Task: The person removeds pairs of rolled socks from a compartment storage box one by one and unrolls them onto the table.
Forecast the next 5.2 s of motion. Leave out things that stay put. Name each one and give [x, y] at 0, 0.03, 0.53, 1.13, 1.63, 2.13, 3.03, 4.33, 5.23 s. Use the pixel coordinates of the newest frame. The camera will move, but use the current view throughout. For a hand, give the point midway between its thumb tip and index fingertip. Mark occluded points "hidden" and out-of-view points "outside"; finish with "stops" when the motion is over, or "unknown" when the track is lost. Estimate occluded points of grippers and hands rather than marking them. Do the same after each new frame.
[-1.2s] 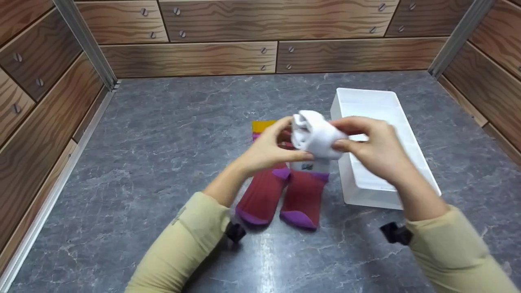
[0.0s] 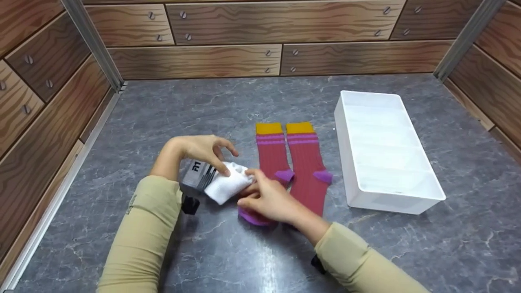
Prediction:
white sock with black stripes: [218, 177] [218, 176] [217, 174] [219, 169] [220, 172] [222, 166] [227, 159] [228, 160] [228, 165]
white sock with black stripes: [225, 185] [224, 185] [220, 183] [219, 180] [216, 181] [211, 177] [218, 170] [221, 172] [223, 182]
left hand: [243, 168] [243, 169] [243, 166] [234, 149] [228, 168] [229, 160] [228, 157] [233, 163] [225, 190]
right hand: [249, 189] [248, 191] [243, 195] [247, 190] [235, 189] [235, 194] [241, 193] [245, 192] [245, 194]

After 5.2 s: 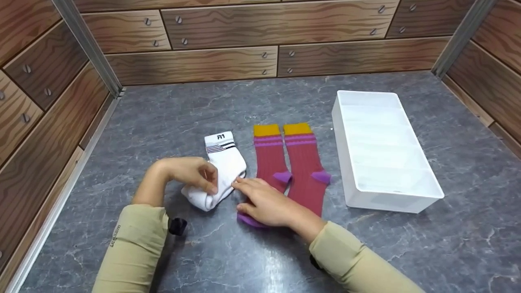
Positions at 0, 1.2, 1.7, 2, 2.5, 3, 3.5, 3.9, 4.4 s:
white sock with black stripes: [225, 168] [228, 165] [227, 167] [227, 167] [225, 168] [223, 166] [211, 163] [182, 169] [183, 167]
white sock with black stripes: [220, 186] [230, 177] stops
left hand: [223, 194] [231, 174] [222, 184] [225, 171] [225, 165] [234, 153] [227, 148] [201, 157] [196, 163]
right hand: [243, 197] [224, 208] [225, 219] [225, 211] [225, 211] [218, 223] [222, 222] [224, 221] [226, 220]

